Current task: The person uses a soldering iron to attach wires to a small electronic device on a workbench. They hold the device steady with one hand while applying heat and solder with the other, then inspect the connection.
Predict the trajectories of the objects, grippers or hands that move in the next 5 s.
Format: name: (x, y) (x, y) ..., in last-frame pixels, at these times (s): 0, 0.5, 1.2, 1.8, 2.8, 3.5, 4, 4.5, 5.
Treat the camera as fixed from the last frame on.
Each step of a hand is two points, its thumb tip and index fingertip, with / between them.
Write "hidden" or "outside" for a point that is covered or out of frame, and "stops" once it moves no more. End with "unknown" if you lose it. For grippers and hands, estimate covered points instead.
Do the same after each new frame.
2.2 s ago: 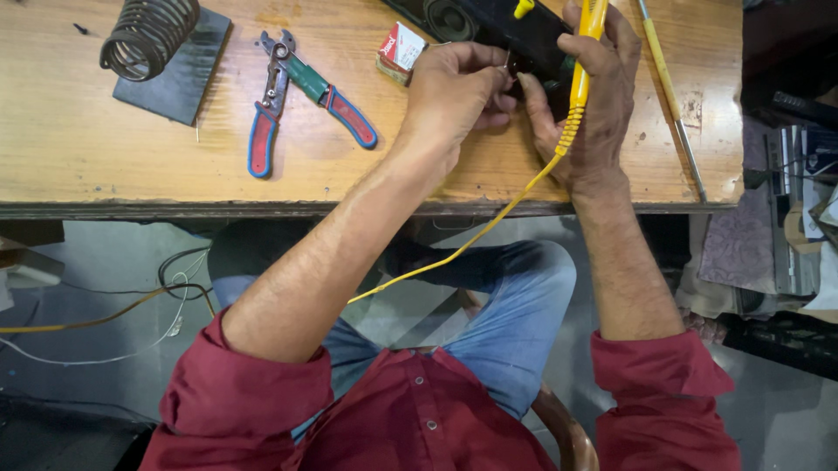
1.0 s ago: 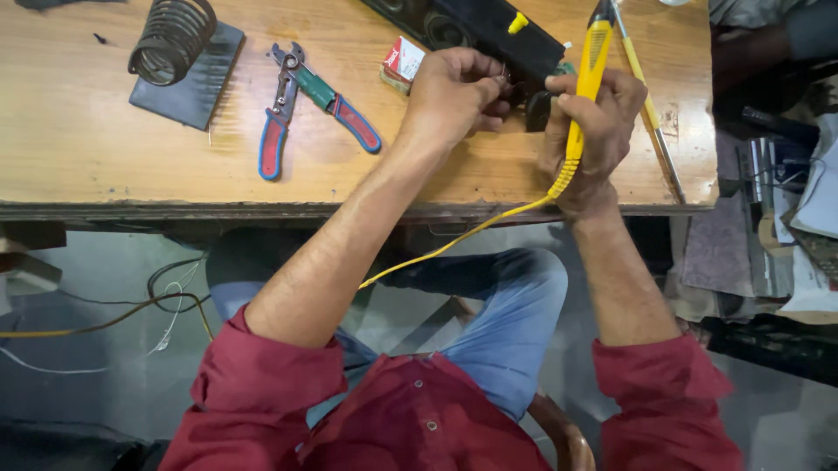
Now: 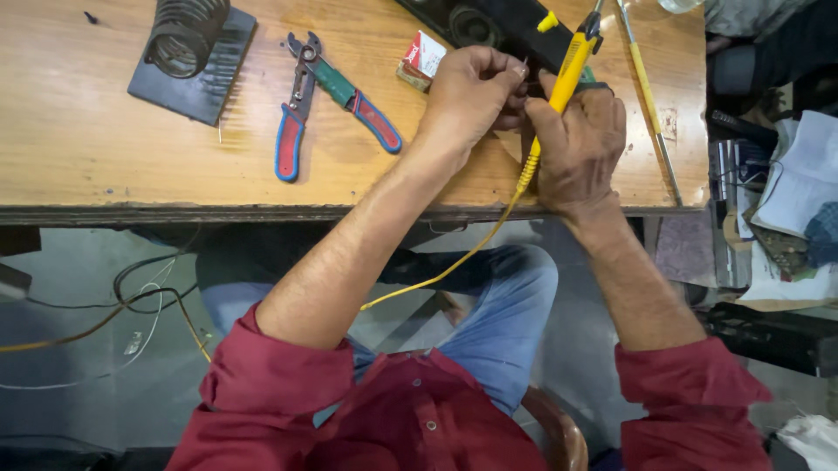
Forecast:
yellow soldering iron: (575, 62) (577, 49) (595, 51) (592, 52) (609, 35) (619, 28) (626, 37) (652, 49) (632, 53)
small yellow-handled screwdriver: (547, 22) (547, 22) (547, 22) (547, 22) (547, 22) (547, 22) (547, 22) (547, 22) (532, 15)
tiny electronic component with wire leads: (525, 68) (529, 68) (528, 72) hidden (537, 66) (541, 67) (544, 72) (559, 78) hidden
left hand: (520, 67)/(523, 74) (525, 66)/(526, 71) (515, 64)/(523, 68) (530, 49)/(520, 70) (528, 56)/(522, 74) (536, 58)/(529, 73) (536, 57)/(528, 77) (532, 50)/(522, 65) (514, 33)/(513, 18)
right hand: (534, 119)/(532, 102) (533, 104)/(535, 90) (541, 92)/(549, 86) (534, 95)/(546, 89) (540, 80)/(554, 81) (547, 74)/(564, 70) (550, 79)/(575, 70) (573, 88)/(592, 81) (567, 92)/(576, 83)

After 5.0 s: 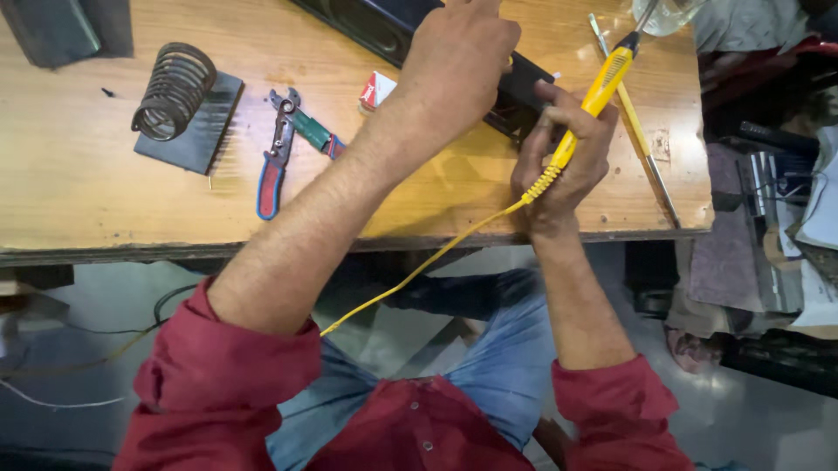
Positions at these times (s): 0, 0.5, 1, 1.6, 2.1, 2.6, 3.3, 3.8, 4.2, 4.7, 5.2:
yellow soldering iron: (610, 79) (605, 85) (502, 165) (483, 189) (477, 184) (480, 205) (351, 206) (262, 215) (226, 180) (188, 206) (188, 206)
small yellow-handled screwdriver: (495, 52) (470, 49) (383, 225) (408, 239) hidden hidden hidden hidden hidden (324, 337) (349, 308)
tiny electronic component with wire leads: hidden hidden hidden (442, 255) (440, 242) (375, 220) (245, 243) (287, 267) (321, 287) (363, 311) (389, 283)
left hand: (501, 66)/(498, 52) (483, 50)/(463, 42) (379, 224)/(373, 221) (420, 262)/(418, 218) (428, 249)/(432, 237) (371, 231)/(371, 221) (241, 256)/(234, 249) (131, 391)/(113, 396) outside (353, 323)/(353, 316) (383, 289)/(383, 286)
right hand: (552, 119)/(555, 111) (538, 111)/(557, 111) (460, 226)/(465, 216) (454, 254)/(449, 246) (442, 247)/(447, 239) (468, 279)/(472, 229) (377, 239)/(354, 218) (286, 271)/(239, 244) (207, 232)/(203, 199) (350, 207)/(348, 188) (407, 292)/(400, 280)

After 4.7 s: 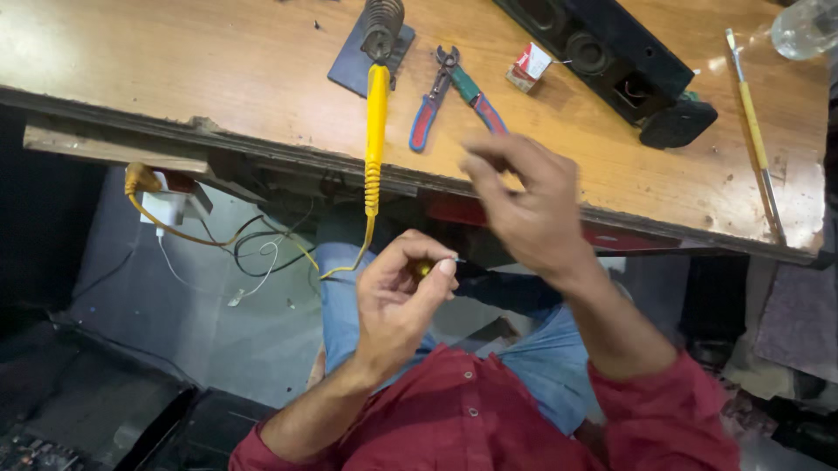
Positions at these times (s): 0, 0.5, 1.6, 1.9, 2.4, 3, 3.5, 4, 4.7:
small yellow-handled screwdriver: (426, 270) (445, 254) (452, 249) (454, 248) (457, 250) (461, 251) hidden hidden hidden
tiny electronic component with wire leads: (458, 259) (483, 242) (494, 236) (492, 235) (495, 235) (501, 238) stops
left hand: (447, 268)/(448, 261) (477, 246)/(475, 244) (482, 238)/(482, 238) (481, 238)/(483, 237) (481, 234)/(482, 235) (492, 241)/(493, 242) (487, 239)/(488, 238) (488, 239)/(489, 242) (487, 244)/(486, 247)
right hand: (470, 162)/(472, 145) (498, 253)/(496, 239) (502, 245)/(509, 233) (500, 247)/(505, 242) (500, 247)/(507, 231) (511, 237)/(509, 247) (522, 240)/(524, 232) (507, 242)/(509, 233) (530, 247)/(516, 242)

